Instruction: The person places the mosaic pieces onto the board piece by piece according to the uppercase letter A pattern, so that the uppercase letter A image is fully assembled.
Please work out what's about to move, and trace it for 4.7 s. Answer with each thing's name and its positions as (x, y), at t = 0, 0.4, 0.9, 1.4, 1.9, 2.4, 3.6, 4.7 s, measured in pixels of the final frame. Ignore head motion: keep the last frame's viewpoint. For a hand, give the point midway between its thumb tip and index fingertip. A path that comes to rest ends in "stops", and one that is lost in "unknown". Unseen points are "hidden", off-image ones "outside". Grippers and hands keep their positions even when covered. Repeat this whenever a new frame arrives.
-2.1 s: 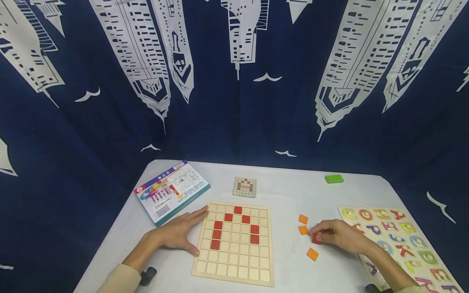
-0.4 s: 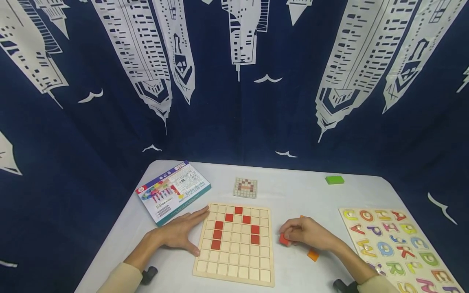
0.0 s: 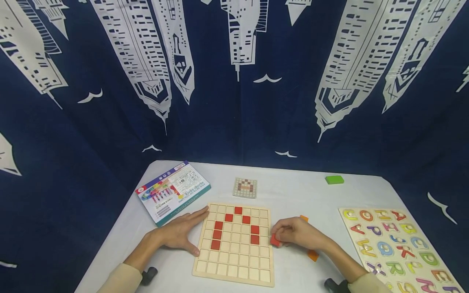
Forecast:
red square tile: (276, 241) (268, 243) (259, 247) (255, 249) stops
right hand: (279, 236) (271, 239) (262, 243) (258, 246) (259, 248) (259, 247) (292, 227) (308, 219)

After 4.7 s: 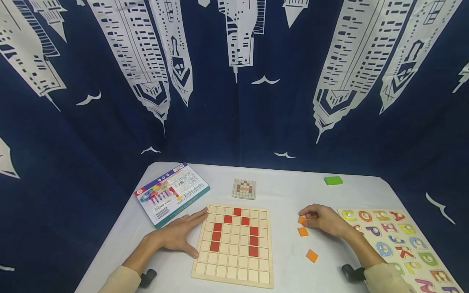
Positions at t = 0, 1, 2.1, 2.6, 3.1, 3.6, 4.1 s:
orange square tile: (302, 220) (302, 220) (300, 219) (295, 219) (289, 218) (283, 218) (276, 220)
right hand: (307, 220) (307, 220) (304, 217) (299, 217) (293, 215) (287, 215) (280, 216)

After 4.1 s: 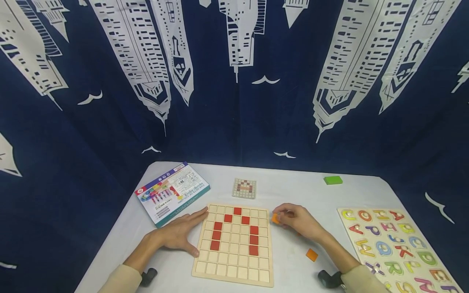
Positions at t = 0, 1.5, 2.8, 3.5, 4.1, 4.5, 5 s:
orange square tile: (276, 219) (251, 221) (228, 235) stops
right hand: (280, 215) (254, 218) (231, 232) stops

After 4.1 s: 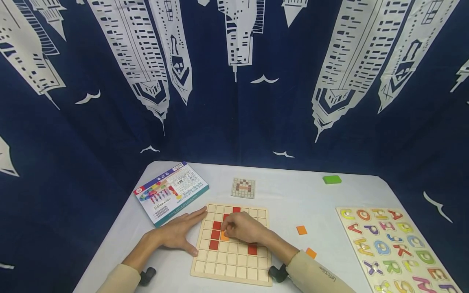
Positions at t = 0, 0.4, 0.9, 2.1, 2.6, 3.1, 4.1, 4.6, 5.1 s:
right hand: (229, 233) (229, 234) (229, 234) (247, 225) (266, 221) (287, 221) (305, 229) (304, 226) (299, 227)

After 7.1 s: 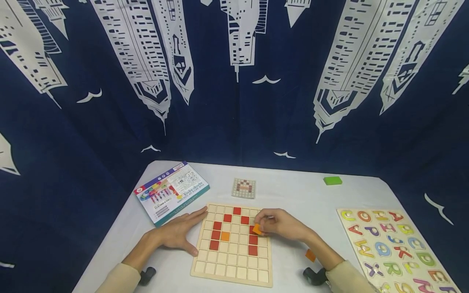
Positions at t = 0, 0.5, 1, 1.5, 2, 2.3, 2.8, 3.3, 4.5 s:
orange square tile: (258, 230) (248, 230) (241, 231) (237, 234) (234, 236) stops
right hand: (262, 226) (253, 226) (246, 227) (242, 230) (239, 233) (239, 234) (239, 235) (239, 235) (251, 233)

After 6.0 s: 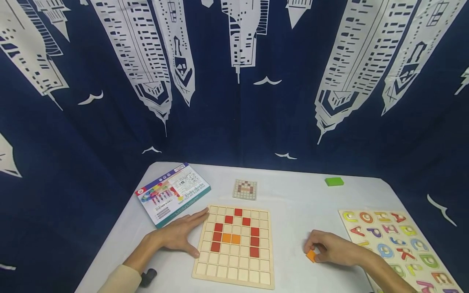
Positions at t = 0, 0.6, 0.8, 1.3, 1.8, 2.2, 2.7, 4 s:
orange square tile: (311, 256) (312, 253) (309, 253) (300, 252) (284, 248) (267, 241) (252, 238) (245, 240)
right hand: (315, 256) (315, 253) (313, 251) (303, 248) (287, 243) (270, 237) (255, 234) (250, 236)

